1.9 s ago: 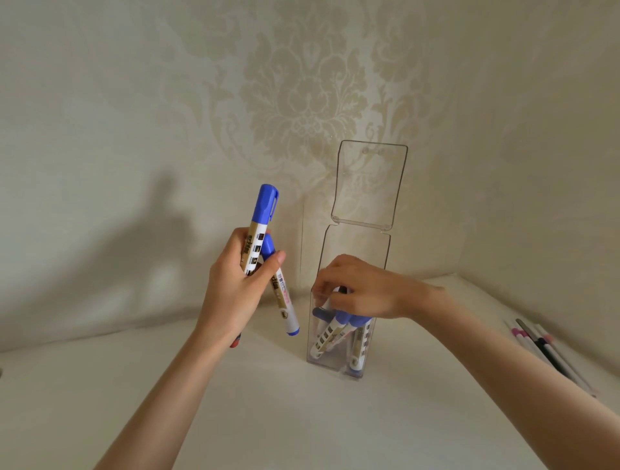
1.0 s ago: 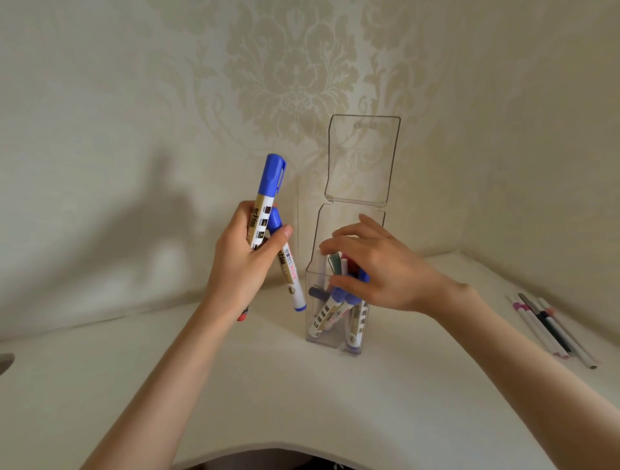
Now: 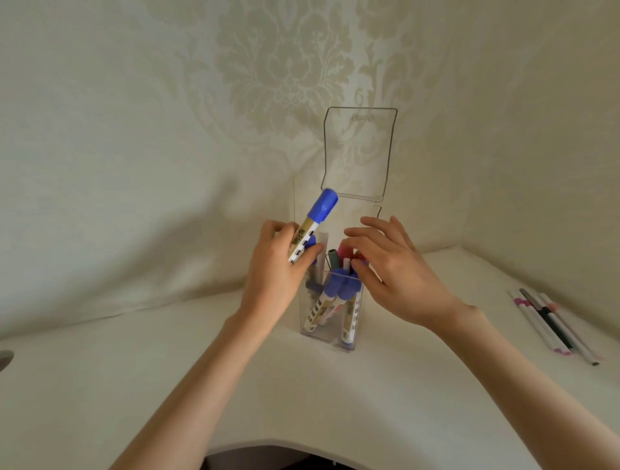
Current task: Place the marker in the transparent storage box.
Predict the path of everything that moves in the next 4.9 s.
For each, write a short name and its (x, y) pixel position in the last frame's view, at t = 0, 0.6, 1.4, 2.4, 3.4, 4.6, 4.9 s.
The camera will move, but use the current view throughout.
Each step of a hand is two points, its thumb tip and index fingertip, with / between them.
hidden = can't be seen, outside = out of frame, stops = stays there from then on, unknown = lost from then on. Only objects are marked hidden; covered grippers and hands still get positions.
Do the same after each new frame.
blue-capped whiteboard marker: (306, 229) (293, 198) (274, 202) (311, 256) (314, 279) stops
red and black marker: (282, 249) (305, 254) (348, 206) (330, 264) stops
white pen with pink band: (534, 322) (534, 322) (534, 322) (534, 322) (534, 322) (469, 308) (393, 269)
white pen with pink band: (543, 325) (543, 325) (543, 325) (543, 325) (543, 325) (483, 302) (417, 261)
black pen with silver cap: (547, 320) (547, 320) (547, 320) (547, 320) (547, 320) (518, 304) (449, 270)
white pen with blue band: (567, 332) (567, 332) (567, 332) (567, 332) (567, 332) (543, 321) (471, 287)
white pen with salmon band: (570, 327) (570, 327) (570, 327) (570, 327) (579, 323) (544, 317) (473, 283)
left hand: (319, 246)/(306, 242) (319, 208)/(330, 192) (264, 184)/(283, 190) (322, 247)/(307, 227) (505, 302)/(491, 308) (483, 273)/(473, 300) (418, 238)/(408, 255)
right hand: (359, 257)/(346, 249) (322, 214)/(323, 196) (350, 204)/(346, 158) (388, 228)/(365, 217) (574, 310)/(581, 313) (520, 295)/(512, 298) (447, 261)/(435, 263)

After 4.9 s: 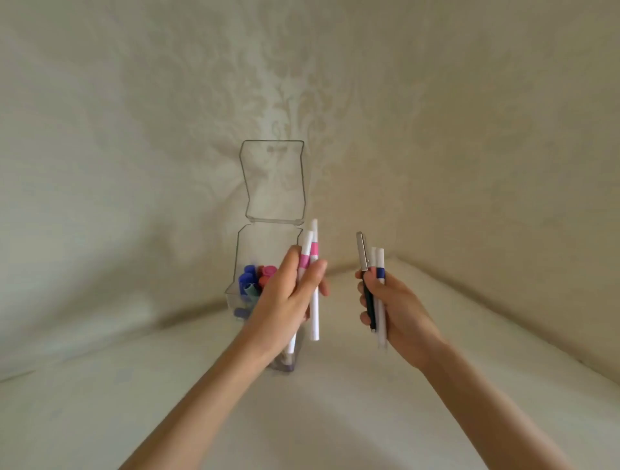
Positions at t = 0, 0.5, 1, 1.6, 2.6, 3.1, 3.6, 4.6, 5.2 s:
white pen with pink band: (299, 289) (236, 270) (253, 275) (205, 260) (225, 330) stops
white pen with pink band: (315, 280) (258, 265) (272, 277) (264, 314) stops
black pen with silver cap: (367, 282) (339, 274) (335, 274) (320, 258) (262, 243) (218, 241) (203, 270) (190, 273) (184, 271)
white pen with blue band: (382, 297) (355, 288) (353, 290) (341, 274) (304, 254) (266, 242) (278, 243) (282, 244) (290, 238)
white pen with salmon band: (375, 294) (345, 287) (342, 287) (329, 272) (286, 251) (251, 240) (262, 242) (266, 250) (277, 241)
left hand: (324, 258)/(318, 274) (267, 246)/(257, 255) (290, 267)/(284, 265) (205, 223)/(218, 233) (241, 296)/(233, 271) (227, 220)/(229, 203) (233, 241)/(231, 217) (229, 237)/(221, 220) (225, 238)/(216, 221)
right hand: (364, 274)/(353, 277) (340, 260)/(326, 265) (337, 261)/(322, 264) (329, 246)/(314, 250) (282, 234)/(279, 237) (242, 233)/(239, 239) (271, 216)/(267, 227) (280, 217)/(276, 223) (288, 210)/(284, 214)

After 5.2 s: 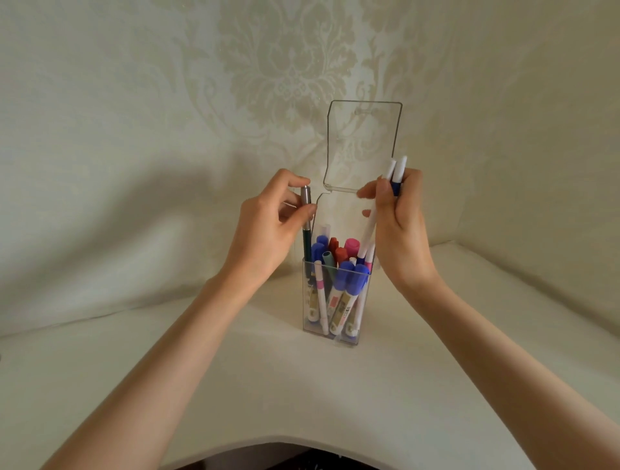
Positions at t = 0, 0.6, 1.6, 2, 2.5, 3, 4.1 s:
black pen with silver cap: (307, 232) (319, 287) stops
white pen with blue band: (389, 208) (387, 203) (371, 187) (397, 171) (412, 169) (359, 212) (351, 269)
white pen with salmon band: (376, 211) (366, 210) (336, 195) (333, 223) (342, 259) hidden hidden
transparent storage box with hinged lid: (338, 266) (338, 266) (338, 266) (338, 266) (338, 268) (350, 272) (356, 270)
left hand: (313, 204)/(304, 186) (320, 244)/(316, 245) (330, 152)/(334, 148) (334, 199)/(336, 186) (352, 282)/(317, 209) (366, 287)/(319, 225) (323, 187)/(334, 132)
right hand: (386, 179)/(379, 183) (381, 174)/(372, 180) (355, 157)/(340, 157) (393, 146)/(389, 120) (411, 133)/(394, 125) (367, 176)/(363, 155) (431, 123)/(399, 142)

